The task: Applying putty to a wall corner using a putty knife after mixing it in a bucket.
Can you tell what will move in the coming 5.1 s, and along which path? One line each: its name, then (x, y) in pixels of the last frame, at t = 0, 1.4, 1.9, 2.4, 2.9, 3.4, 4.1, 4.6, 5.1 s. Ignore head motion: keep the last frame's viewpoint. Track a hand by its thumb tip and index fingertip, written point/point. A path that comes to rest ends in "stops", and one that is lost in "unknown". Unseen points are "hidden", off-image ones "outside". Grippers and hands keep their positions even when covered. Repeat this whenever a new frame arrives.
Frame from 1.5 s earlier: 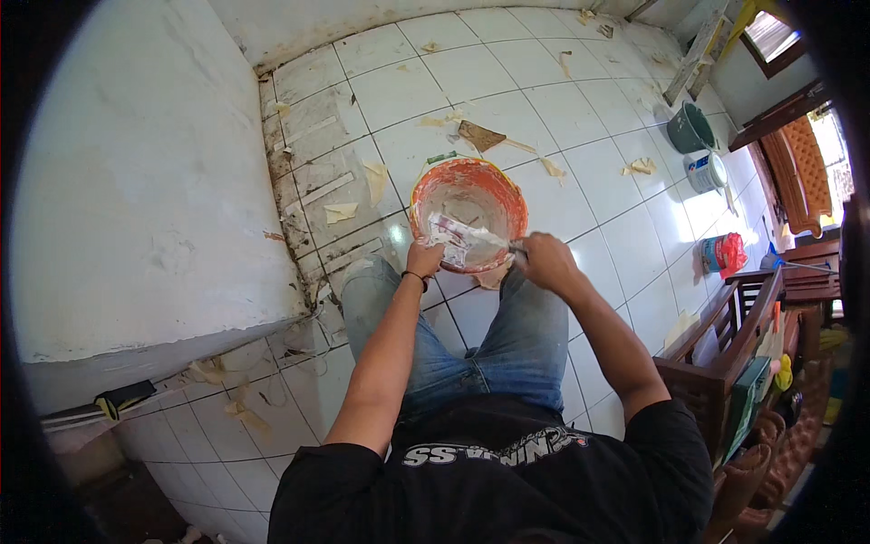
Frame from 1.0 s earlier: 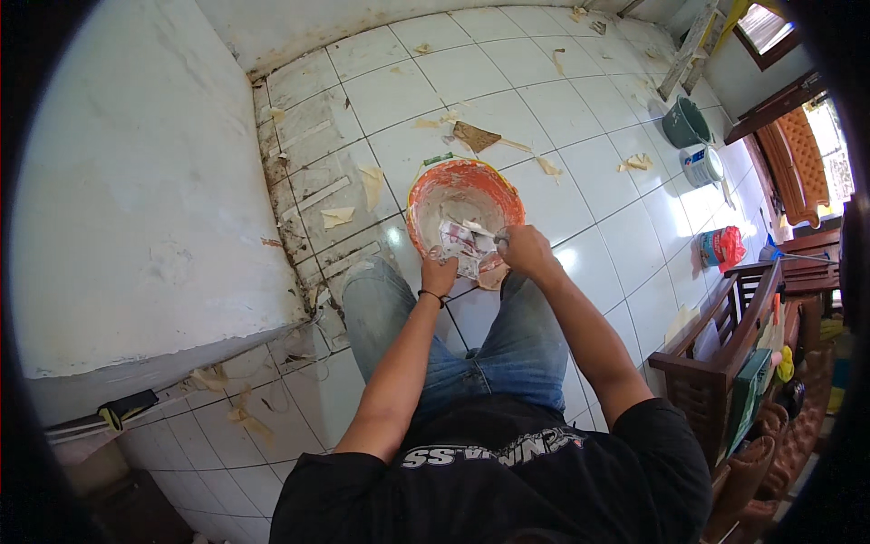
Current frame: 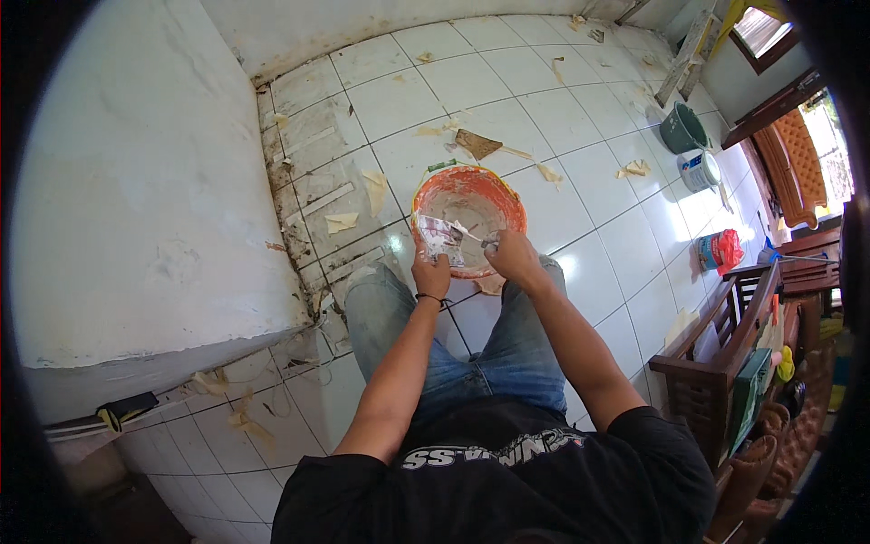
flat red plastic scraper: (439, 238) (427, 250) (421, 241) (443, 236) (444, 244) (436, 240) (437, 227) (432, 224) (454, 223)
metal putty knife with handle: (477, 239) (465, 270) (475, 250) (474, 240) (475, 238) (484, 229) (473, 239) stops
left hand: (442, 253)/(434, 242) (423, 254)/(409, 239) (414, 248)/(396, 247) (434, 245)/(418, 237) (431, 251)/(417, 241) (428, 254)/(413, 244) (435, 241)/(428, 224) (430, 237)/(418, 217) (444, 233)/(448, 220)
right hand: (494, 250)/(496, 246) (480, 286)/(484, 277) (491, 261)/(496, 258) (488, 256)/(494, 248) (490, 252)/(491, 248) (482, 238)/(484, 238) (482, 248)/(477, 249) (490, 255)/(491, 242) (482, 257)/(480, 248)

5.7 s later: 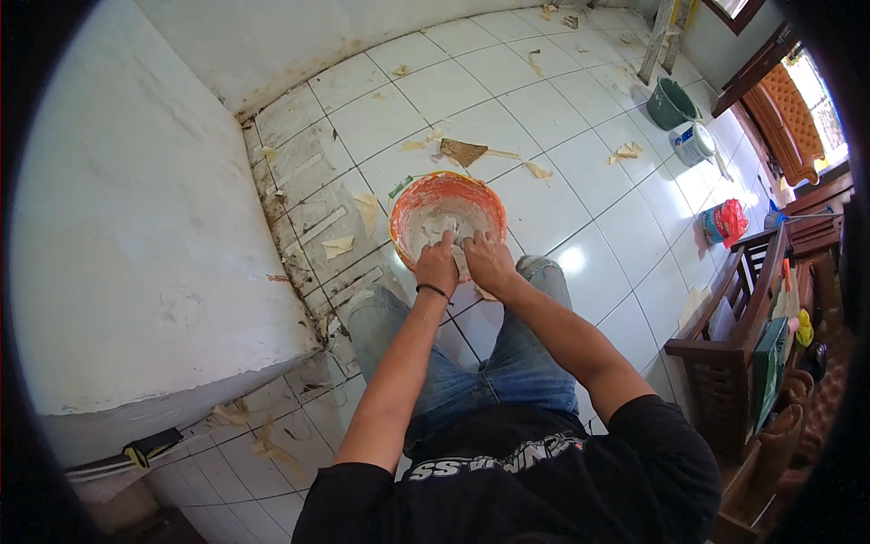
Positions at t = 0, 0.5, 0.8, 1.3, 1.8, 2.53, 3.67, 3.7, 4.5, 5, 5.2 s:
flat red plastic scraper: (450, 235) (430, 235) (426, 237) (423, 238) (414, 241) (426, 236) (429, 225) (428, 223) (422, 234) (410, 240) (418, 248)
metal putty knife with handle: (466, 241) (482, 233) (460, 261) (479, 256) (481, 247) (477, 227) (479, 258) (480, 257) (482, 258) (468, 224) (471, 241)
left hand: (450, 251)/(452, 240) (427, 247)/(406, 224) (425, 251)/(401, 234) (407, 250)/(401, 241) (405, 249)/(407, 250) (406, 239)/(409, 235) (429, 231)/(419, 218) (428, 230)/(416, 217) (405, 235)/(410, 237) (392, 239)/(397, 241) (395, 239)/(400, 240)
right hand: (474, 254)/(474, 247) (487, 249)/(491, 245) (474, 273)/(478, 264) (495, 269)/(494, 260) (496, 252)/(486, 255) (490, 253)/(499, 230) (487, 276)/(491, 257) (490, 274)/(495, 256) (494, 262)/(493, 277) (475, 241)/(485, 245) (483, 251)/(487, 249)

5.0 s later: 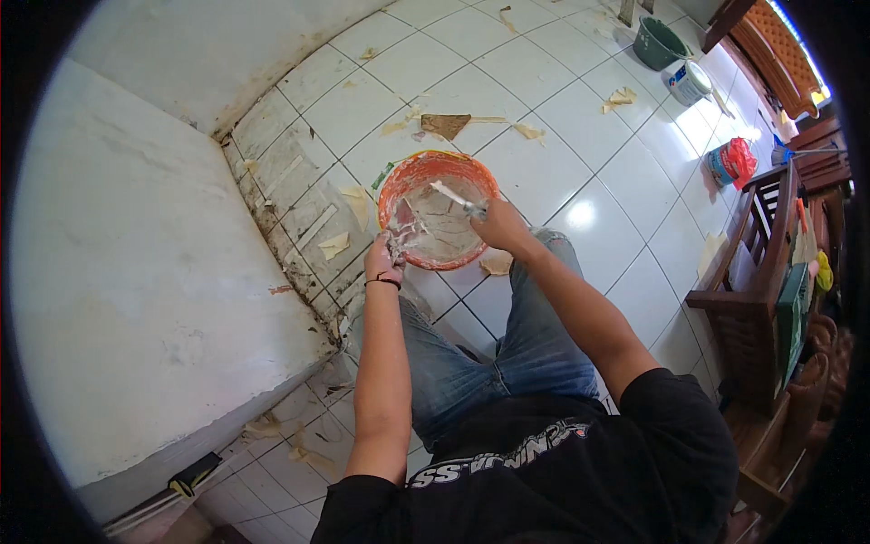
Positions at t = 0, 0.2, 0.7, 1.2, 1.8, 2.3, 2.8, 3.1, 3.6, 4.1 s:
orange putty bucket: (439, 209) (439, 209) (439, 209) (439, 209) (443, 226) (442, 236) (441, 241) (445, 244) (450, 239) (442, 246)
flat red plastic scraper: (404, 227) (414, 233) (375, 223) (378, 190) (407, 180) (418, 181) (422, 185) (428, 185) (433, 178) (428, 186)
metal putty knife with handle: (461, 201) (467, 217) (436, 194) (428, 201) (441, 223) (442, 249) (437, 237) (434, 252) (468, 236) (448, 248)
left hand: (385, 230)/(391, 230) (388, 229)/(394, 229) (356, 236)/(361, 225) (354, 205)/(355, 202) (380, 180)/(384, 176) (397, 174)/(403, 172) (404, 175)/(409, 175) (406, 176)/(411, 174) (411, 168)/(420, 170) (404, 175)/(412, 176)
right hand: (470, 218)/(482, 220) (481, 227)/(486, 223) (447, 209)/(446, 207) (438, 211)/(439, 210) (439, 233)/(446, 238) (450, 250)/(451, 247) (452, 255)/(447, 239) (451, 259)/(445, 253) (463, 255)/(465, 248) (454, 260)/(455, 247)

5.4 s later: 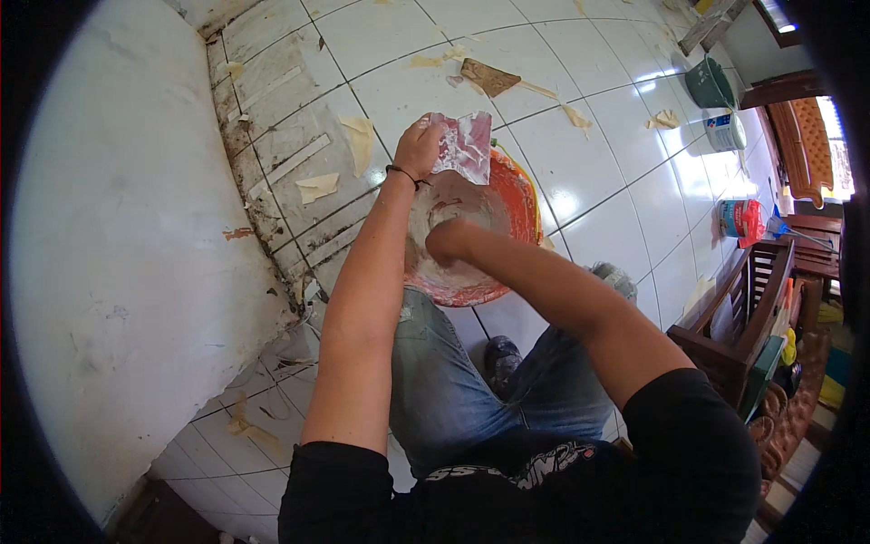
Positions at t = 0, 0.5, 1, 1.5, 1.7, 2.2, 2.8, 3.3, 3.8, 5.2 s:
orange putty bucket: (470, 227) (471, 229) (470, 225) (470, 225) (470, 225) (470, 225) (469, 226) (489, 169) stops
flat red plastic scraper: (461, 147) (468, 150) (401, 151) (456, 201) (449, 208) (416, 221) (397, 215) (377, 239) (319, 291) (275, 294)
metal putty knife with handle: hidden hidden (505, 241) (538, 221) (540, 240) (535, 221) (501, 160) stops
left hand: (438, 124)/(445, 126) (447, 129)/(449, 131) (358, 145)/(376, 142) (416, 182)/(439, 175) (410, 187)/(433, 178) (370, 210)/(400, 193) (342, 238)/(360, 212) (370, 285)/(363, 256) (337, 331)/(344, 321) (110, 473)/(100, 469)
right hand: (450, 263)/(448, 257) (452, 276)/(453, 269) (511, 240)/(505, 238) (554, 251)/(539, 219) (559, 267)/(547, 236) (559, 249)/(542, 235) (528, 191)/(541, 165) (495, 94)/(512, 83) (341, 303)/(334, 307) (281, 298)/(282, 296)

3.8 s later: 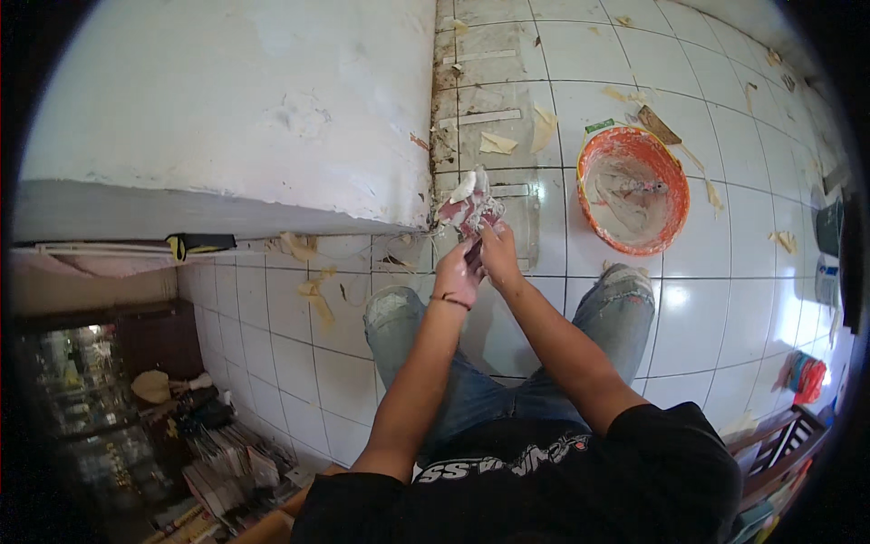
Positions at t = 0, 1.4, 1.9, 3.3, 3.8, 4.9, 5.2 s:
flat red plastic scraper: (469, 208) (424, 203) (380, 200) (394, 191) (400, 174) (429, 216) (417, 214)
left hand: (464, 243)/(473, 240) (195, 218)/(185, 214) (207, 195)/(202, 204) (205, 205)/(199, 214) (200, 202)/(197, 214) (188, 216)/(191, 215) (215, 191)/(210, 206)
right hand: (480, 224)/(472, 226) (427, 207)/(427, 208) (387, 214)/(393, 212) (408, 189)/(406, 196) (416, 180)/(403, 183) (433, 225)/(439, 223) (423, 218)/(423, 222)

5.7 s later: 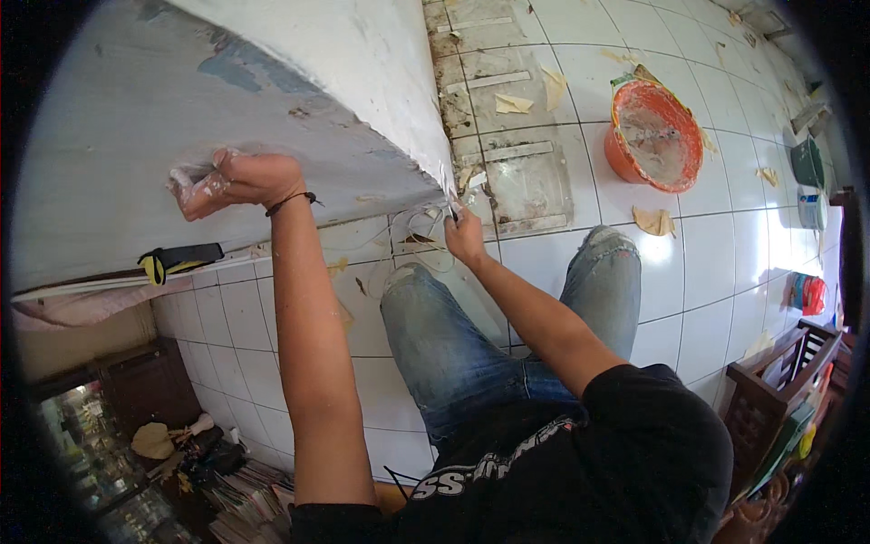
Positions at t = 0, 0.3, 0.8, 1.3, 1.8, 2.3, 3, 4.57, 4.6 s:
flat red plastic scraper: (449, 193) (474, 184) (445, 183) (437, 167) (442, 119) (477, 183) (371, 81) (378, 112) (376, 105)
left hand: (224, 147)/(211, 176) (205, 165)/(200, 190) (196, 173)/(188, 194) (230, 144)/(196, 166) (236, 127)/(195, 158) (237, 130)/(197, 146) (263, 147)/(215, 146) (251, 153)/(201, 151) (244, 152)/(195, 149)
right hand: (450, 216)/(449, 202) (480, 191)/(478, 193) (454, 179)/(451, 190) (444, 161)/(442, 175) (476, 115)/(460, 127) (493, 203)/(482, 196) (433, 121)/(378, 102) (395, 176)/(350, 121) (404, 190)/(363, 132)

